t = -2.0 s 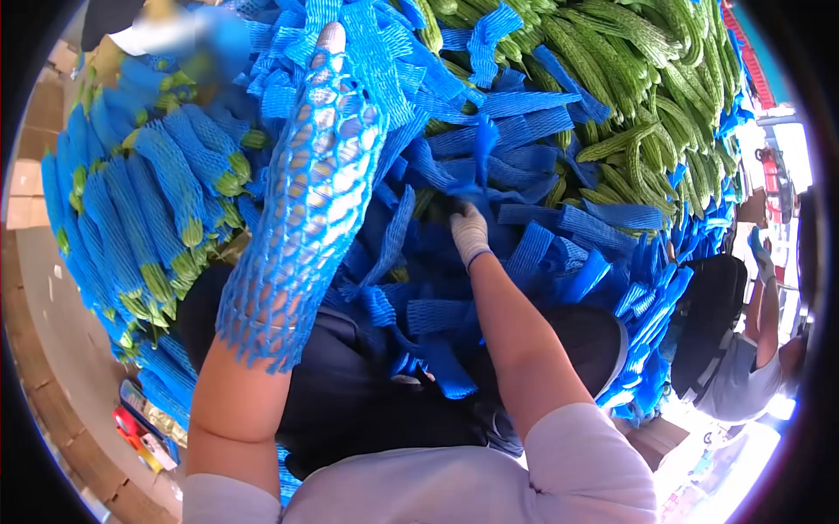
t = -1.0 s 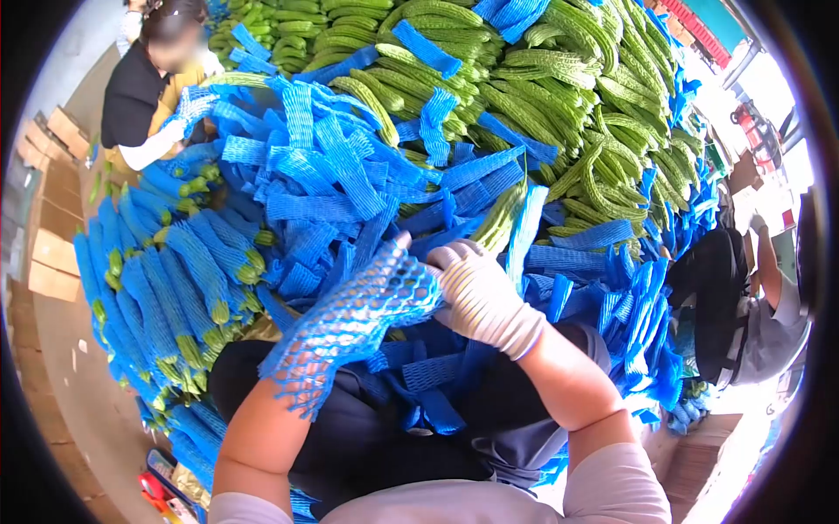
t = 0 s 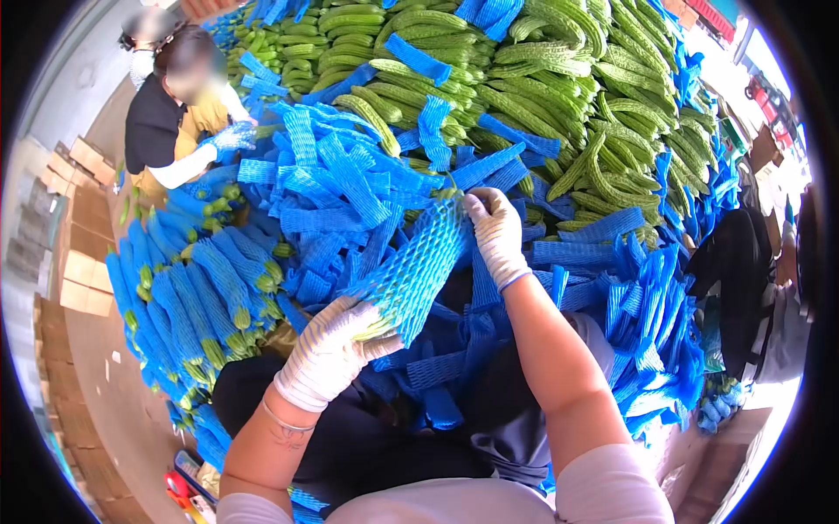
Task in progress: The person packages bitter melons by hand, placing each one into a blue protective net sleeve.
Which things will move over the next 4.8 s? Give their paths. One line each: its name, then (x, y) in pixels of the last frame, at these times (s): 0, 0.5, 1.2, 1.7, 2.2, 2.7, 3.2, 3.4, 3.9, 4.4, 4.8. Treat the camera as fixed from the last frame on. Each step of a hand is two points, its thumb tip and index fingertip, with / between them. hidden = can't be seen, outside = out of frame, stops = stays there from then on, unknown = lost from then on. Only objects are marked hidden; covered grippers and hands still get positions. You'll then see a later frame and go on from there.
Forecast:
blue foam net sleeve: (417, 272) (408, 291) (389, 284) (374, 314) (366, 309) (213, 519) outside outside outside hidden hidden
green bitter melon: (414, 269) (402, 272) (387, 284) (376, 302) (366, 295) (209, 516) outside outside outside hidden hidden
blue foam net sleeve: hidden hidden hidden hidden hidden hidden hidden hidden (398, 358) (380, 347) (385, 222)
left hand: (373, 317)/(385, 291) (329, 265)/(329, 241) (312, 245)/(315, 230) (323, 264)/(404, 264) (314, 273)/(375, 258) (181, 508)/(190, 497) outside outside (164, 448)/(149, 432) (358, 327)/(372, 312) (367, 255)/(376, 257)
right hand: (463, 200)/(471, 197) (397, 287)/(382, 248) (383, 311)/(379, 259) (416, 254)/(403, 245) (431, 234)/(420, 221) (389, 282)/(380, 268) (434, 299)/(428, 290) (441, 306)/(432, 295) (414, 374)/(415, 361) (413, 342)/(410, 325) (399, 276)/(392, 253)

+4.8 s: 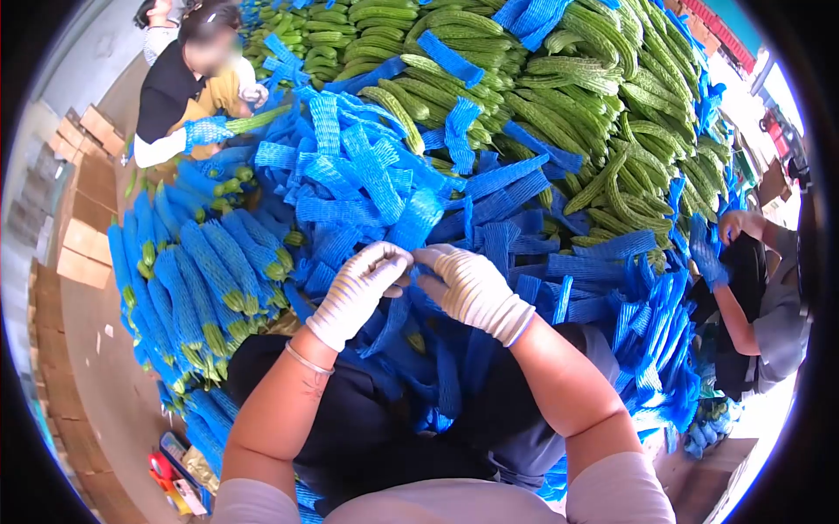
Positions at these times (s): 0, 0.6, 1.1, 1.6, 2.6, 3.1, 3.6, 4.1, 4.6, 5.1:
blue foam net sleeve: (417, 223) (413, 234) (411, 240) (416, 240) (435, 240) (476, 241) (469, 228) (416, 240) (351, 278) (285, 285)
left hand: (396, 255)/(404, 257) (390, 323)/(424, 284) (428, 460)/(464, 422) (408, 285)/(404, 250) (472, 312)/(478, 283) (410, 277)/(411, 250) (417, 283)/(411, 259) (378, 257)/(396, 246) (359, 233)/(381, 208) (291, 214)/(308, 187)
right hand: (426, 279)/(420, 254) (402, 284)/(406, 259) (402, 265)/(408, 244) (425, 270)/(427, 238) (455, 293)/(455, 272) (430, 291)/(436, 285) (438, 267)/(438, 259) (405, 327)/(401, 311) (346, 374)/(342, 365) (401, 306)/(399, 297)

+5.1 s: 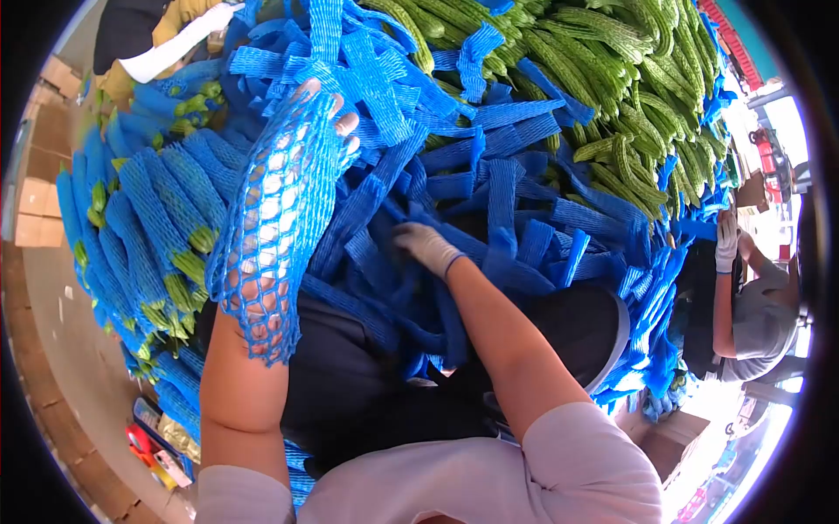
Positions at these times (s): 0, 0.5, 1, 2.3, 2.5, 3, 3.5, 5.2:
blue foam net sleeve: (282, 223) (253, 173) (253, 288) (295, 504) (256, 501) (196, 400) (291, 160) (428, 369)
bitter melon in blue net: hidden (393, 234) (521, 220) (274, 500) (288, 501) hidden hidden hidden
left hand: (299, 121)/(320, 88) (298, 113)/(332, 84) (348, 173)/(372, 131) (283, 495)/(290, 501) (237, 477)/(239, 483) (183, 233)/(170, 174) (348, 149)/(359, 107) (456, 211)/(457, 146)
right hand: (397, 241)/(393, 231) (394, 253)/(416, 233) (583, 297)/(570, 260) (504, 282)/(494, 258) (443, 328)/(433, 304) (405, 309)/(399, 285) (405, 270)/(394, 246) (646, 134)/(617, 128)

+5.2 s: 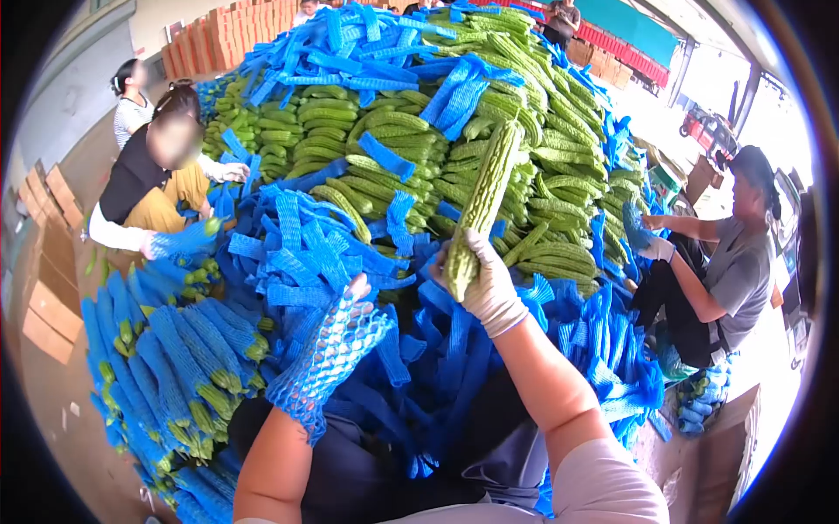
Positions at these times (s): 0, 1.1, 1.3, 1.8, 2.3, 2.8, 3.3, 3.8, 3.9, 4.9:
blue foam net sleeve: (330, 356) (374, 329) (415, 303) (431, 297) (386, 324) (185, 392) (128, 380) (130, 393) (130, 393) (152, 353)
green bitter melon: (484, 203) (381, 299) (412, 300) (434, 300) (391, 331) (193, 406) (132, 387) (134, 399) (134, 399) (155, 360)
blue foam net sleeve: hidden hidden hidden hidden hidden hidden (352, 408) (370, 407) (361, 379) (396, 337)
left hand: (368, 321)/(366, 289) (398, 337)/(407, 311) (374, 352)/(393, 326) (378, 337)/(382, 327) (314, 298)/(308, 286) (179, 358)/(212, 346) (158, 406)/(143, 390) (247, 350)/(244, 325) (291, 343)/(286, 313) (163, 366)/(143, 369)
right hand: (468, 235)/(454, 241) (411, 274)/(409, 282) (444, 251)/(446, 259) (421, 301)/(402, 290) (386, 348)/(382, 307) (435, 284)/(400, 286) (376, 363)/(373, 350) (368, 397)/(367, 392) (370, 369)/(359, 366) (410, 324)/(399, 317)

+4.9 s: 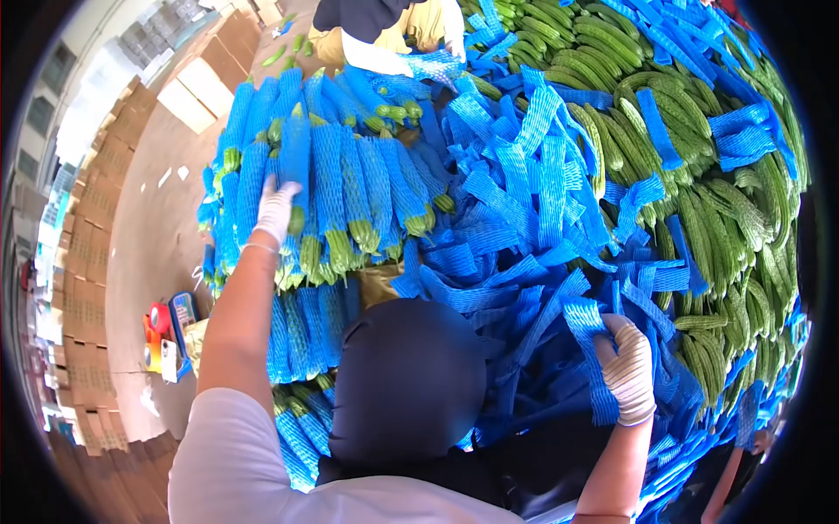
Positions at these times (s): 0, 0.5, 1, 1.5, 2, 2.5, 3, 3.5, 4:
blue foam net sleeve: (295, 164) (295, 187) (296, 183) (287, 190) (218, 429) (249, 451) hidden hidden hidden
green bitter melon: (295, 173) (295, 195) (296, 191) (290, 207) (222, 438) (252, 455) hidden hidden hidden
blue foam net sleeve: (593, 354) (583, 356) (588, 369) (590, 367) (557, 380) (575, 366) (551, 413) (624, 333) (587, 378)
left hand: (299, 185)/(275, 176) (343, 200)/(311, 182) (335, 194)/(315, 189) (279, 220)/(296, 217) (228, 452)/(219, 436) (248, 451)/(229, 439) (435, 384)/(455, 340) (557, 313)/(559, 309) (567, 385)/(576, 375)
right hand: (604, 340)/(601, 323) (595, 340)/(593, 323) (600, 349)/(598, 331) (601, 346)/(599, 327) (578, 339)/(572, 322) (590, 335)/(593, 315) (556, 379)/(553, 362) (589, 363)/(627, 318) (573, 358)/(573, 344)

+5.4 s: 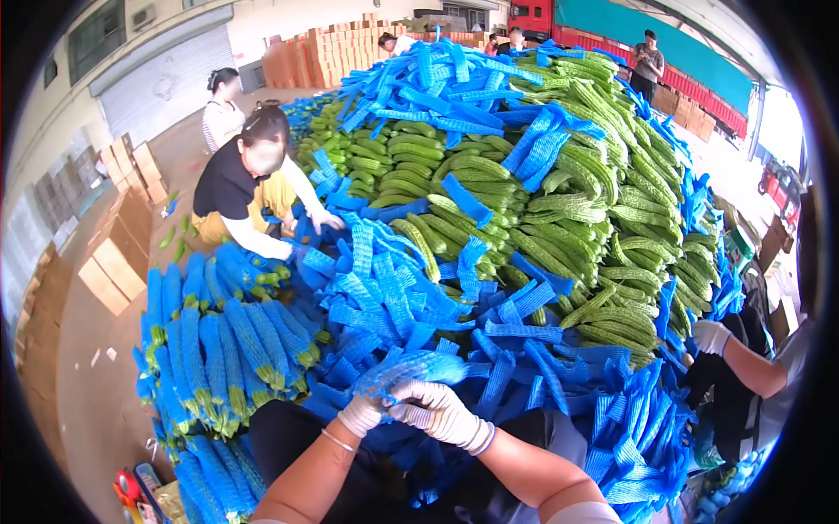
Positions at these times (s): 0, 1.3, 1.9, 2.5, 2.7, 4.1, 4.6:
blue foam net sleeve: (409, 373) (267, 335) (284, 341) (303, 335) (301, 333) (330, 324) (328, 318)
heap of blue net sleeves: (380, 288) (371, 294) (376, 289) (376, 289) (373, 288) (350, 259) (350, 259)
green bitter melon: hidden (415, 243) (415, 243) (415, 243) (415, 243) (413, 238) (432, 280)
left hand: (409, 390)/(426, 368) (254, 338)/(258, 325) (275, 325)/(279, 311) (299, 316)/(301, 304) (301, 312)/(303, 301) (330, 290)/(329, 279) (352, 301)/(359, 275)
right hand: (393, 420)/(384, 409) (363, 377)/(357, 355) (520, 395)/(519, 378) (436, 287)/(439, 260) (396, 298)/(411, 261) (415, 264)/(435, 259) (484, 310)/(482, 286)

